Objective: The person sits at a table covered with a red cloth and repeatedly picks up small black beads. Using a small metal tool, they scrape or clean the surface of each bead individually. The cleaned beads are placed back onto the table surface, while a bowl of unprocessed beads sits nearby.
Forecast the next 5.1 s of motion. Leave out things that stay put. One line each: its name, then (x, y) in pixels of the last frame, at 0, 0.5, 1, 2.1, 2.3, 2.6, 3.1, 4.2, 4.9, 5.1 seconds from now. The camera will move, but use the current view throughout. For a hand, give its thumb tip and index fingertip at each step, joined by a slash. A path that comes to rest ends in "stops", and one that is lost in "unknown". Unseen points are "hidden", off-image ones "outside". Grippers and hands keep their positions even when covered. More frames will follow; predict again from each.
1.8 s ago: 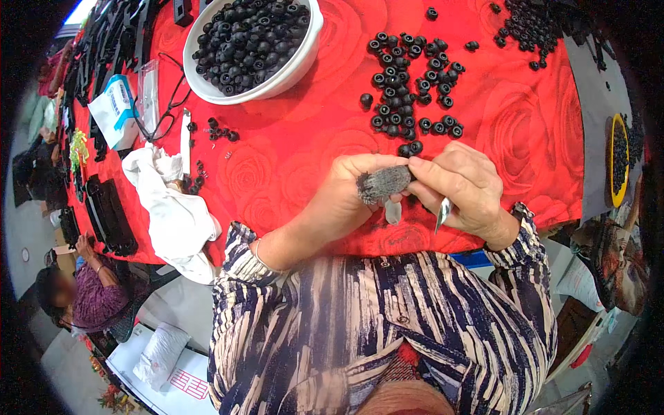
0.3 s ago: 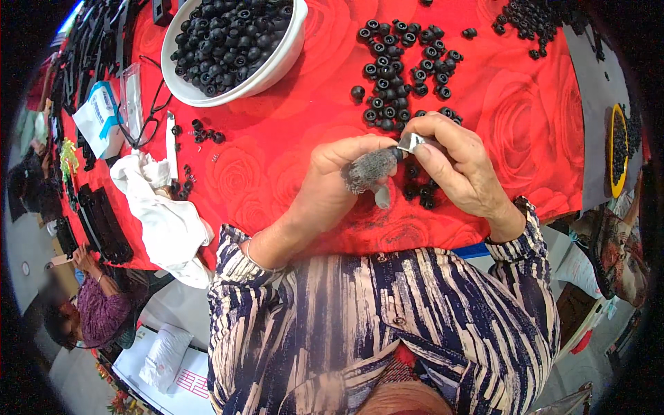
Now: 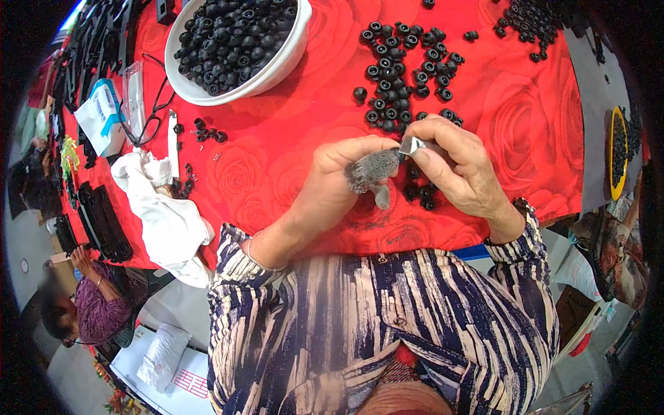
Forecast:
small metal blade: (412, 145) (409, 150) (389, 191) (432, 201) (433, 201) (420, 139) (410, 144) (428, 182) (448, 157) (441, 157)
black plastic bead: (399, 156) (399, 160) (377, 130) (405, 152) (406, 156) (397, 153) (401, 157) stops
left hand: (381, 160)/(399, 150) (385, 163)/(402, 157) (369, 135)/(390, 132) (383, 147)/(405, 147) (389, 155)/(406, 149) (382, 154)/(400, 146) (382, 155)/(400, 151) (387, 154)/(407, 162) (395, 170)/(401, 143) (398, 174)/(407, 146)
right hand: (419, 154)/(412, 138) (417, 160)/(410, 144) (401, 192)/(397, 179) (408, 167)/(413, 152) (405, 172)/(415, 157) (426, 145)/(416, 133) (416, 152)/(411, 141) (409, 177)/(408, 144) (412, 165)/(421, 147) (407, 168)/(415, 145)

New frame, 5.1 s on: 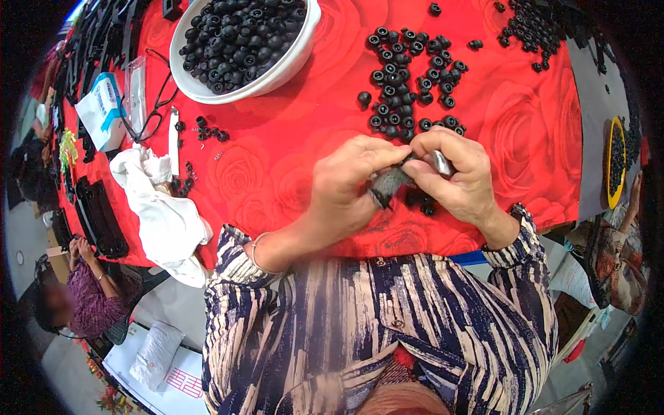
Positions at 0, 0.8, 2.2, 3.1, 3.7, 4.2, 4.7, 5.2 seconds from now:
small metal blade: (441, 163) (441, 213) (415, 154) (409, 190) (433, 202) (439, 200) (421, 147) (414, 147)
black plastic bead: (407, 161) (408, 176) (403, 164) (385, 139) (407, 166) (408, 165) (399, 158) (401, 158)
left hand: (398, 179)/(408, 151) (399, 181)/(411, 173) (386, 176)/(406, 158) (378, 151)/(393, 139) (387, 159)/(407, 170) (390, 168)/(409, 158) (389, 167)/(403, 152) (387, 166)/(402, 152)
right hand: (407, 173)/(415, 151) (408, 191)/(412, 164) (419, 163)/(415, 146) (419, 188)/(409, 173) (408, 182)/(410, 154) (407, 182)/(415, 162) (427, 159)/(420, 137) (420, 156)/(417, 136)

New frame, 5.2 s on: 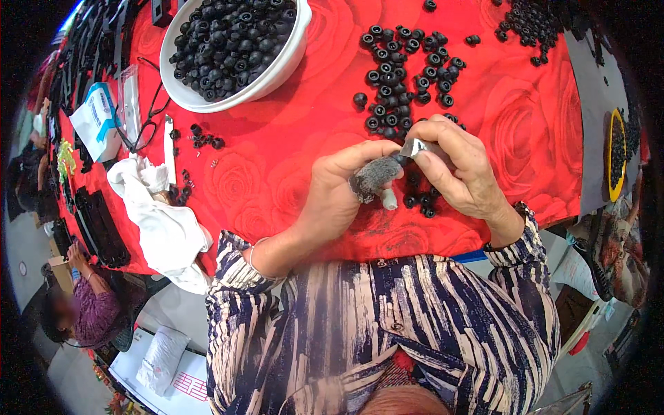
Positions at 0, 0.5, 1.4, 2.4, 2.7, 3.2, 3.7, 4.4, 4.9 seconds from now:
small metal blade: (413, 147) (414, 152) (433, 214) (452, 189) (447, 173) (493, 111) (492, 108) (472, 106) (468, 105)
black plastic bead: (399, 160) (399, 161) (407, 173) (386, 156) hidden hidden hidden hidden hidden
cluster of loose black beads: (407, 82) (407, 82) (407, 82) (407, 82) (407, 82) (399, 86) (417, 91) (415, 107) (401, 110)
left hand: (385, 168)/(400, 153) (384, 172)/(401, 153) (388, 168)/(407, 166) (370, 162)/(377, 143) (199, 66)/(190, 27) (429, 199)/(444, 182) (411, 78)/(416, 37) (382, 149)/(377, 82) (372, 178)/(370, 115)
right hand: (419, 156)/(415, 137) (420, 163)/(415, 142) (410, 184)/(411, 165) (427, 155)/(432, 150) (425, 143)/(432, 142) (474, 87)/(473, 88) (470, 85)/(471, 85) (449, 89)/(453, 88) (445, 90)/(449, 86)

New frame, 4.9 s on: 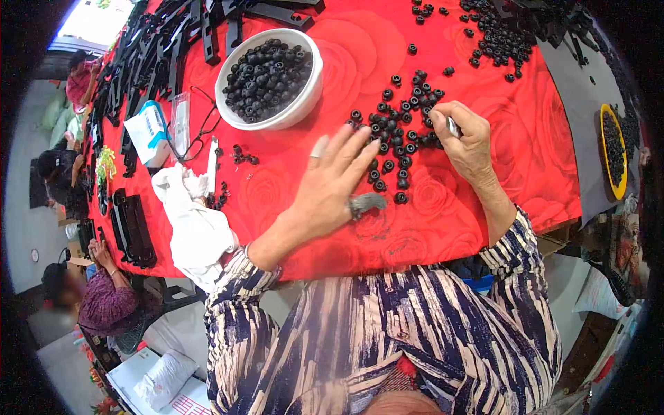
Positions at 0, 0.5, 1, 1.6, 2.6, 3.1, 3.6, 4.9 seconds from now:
small metal blade: (453, 127) (453, 129) (452, 123) (441, 132) (397, 189) (404, 221) (405, 222) (393, 181)
black plastic bead: hidden hidden (354, 179) (354, 179) (382, 179) (386, 199) stops
cluster of loose black beads: (397, 135) (409, 127) (387, 128) stops
left hand: (379, 195)/(374, 141) (408, 176)/(403, 108) (362, 196)/(338, 136) (350, 188)/(340, 172) (359, 176)/(378, 183) (371, 201)/(384, 200) (371, 197)/(385, 199) (372, 204)/(383, 192)
right hand: (433, 116)/(437, 113) (432, 119)/(436, 116) (438, 121)/(441, 106) (431, 130)/(428, 115) (378, 193)/(373, 168) (379, 210)/(374, 184) (383, 210)/(378, 186) (402, 188)/(392, 172)

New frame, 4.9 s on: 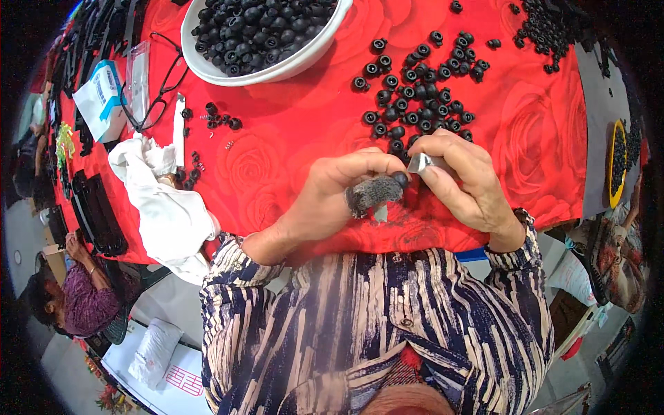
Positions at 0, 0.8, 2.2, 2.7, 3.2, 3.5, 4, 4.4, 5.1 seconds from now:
small metal blade: (419, 163) (416, 165) (417, 155) (412, 166) (422, 214) (430, 223) (430, 174) (435, 214) (431, 221)
black plastic bead: (399, 179) (400, 177) (402, 169) (399, 169) (407, 186) (406, 179) (401, 166) (406, 186) (403, 175)
left hand: (392, 189)/(404, 174) (388, 184)/(405, 168) (388, 175)/(403, 163) (387, 172)/(404, 163) (390, 195)/(410, 176) (388, 182)/(408, 171) (393, 182)/(399, 161) (393, 187)/(402, 179) (391, 187)/(406, 173)
right hand: (429, 172)/(419, 152) (420, 178)/(415, 157) (423, 164)/(416, 144) (419, 175)/(413, 156) (409, 199)/(409, 174) (407, 190)/(413, 176) (406, 184)/(413, 164) (407, 198)/(406, 176) (407, 191)/(407, 168)

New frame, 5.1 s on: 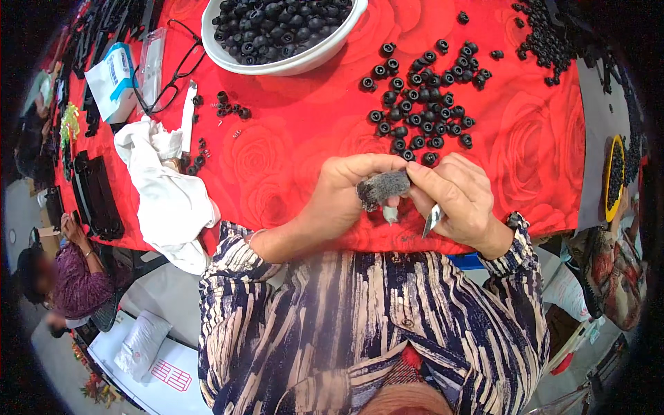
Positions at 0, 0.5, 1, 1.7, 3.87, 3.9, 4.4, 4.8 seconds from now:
small metal blade: (433, 219) (433, 161) (417, 157) (416, 164) (411, 199) (413, 199) (412, 193) (437, 183)
black plastic bead: hidden hidden hidden hidden (379, 129) (379, 129) (376, 120) (408, 148)
left hand: (395, 184)/(410, 172) (390, 182)/(405, 160) (391, 183)/(405, 160) (388, 185)/(406, 165) (367, 123)/(379, 106) (367, 123)/(380, 107) (374, 129)/(375, 107) (388, 136)/(404, 131)
right hand: (411, 189)/(412, 165) (432, 173)/(423, 149) (425, 168)/(419, 148) (423, 174)/(419, 156) (404, 186)/(413, 175) (405, 186)/(414, 175) (407, 183)/(414, 170) (412, 179)/(426, 153)

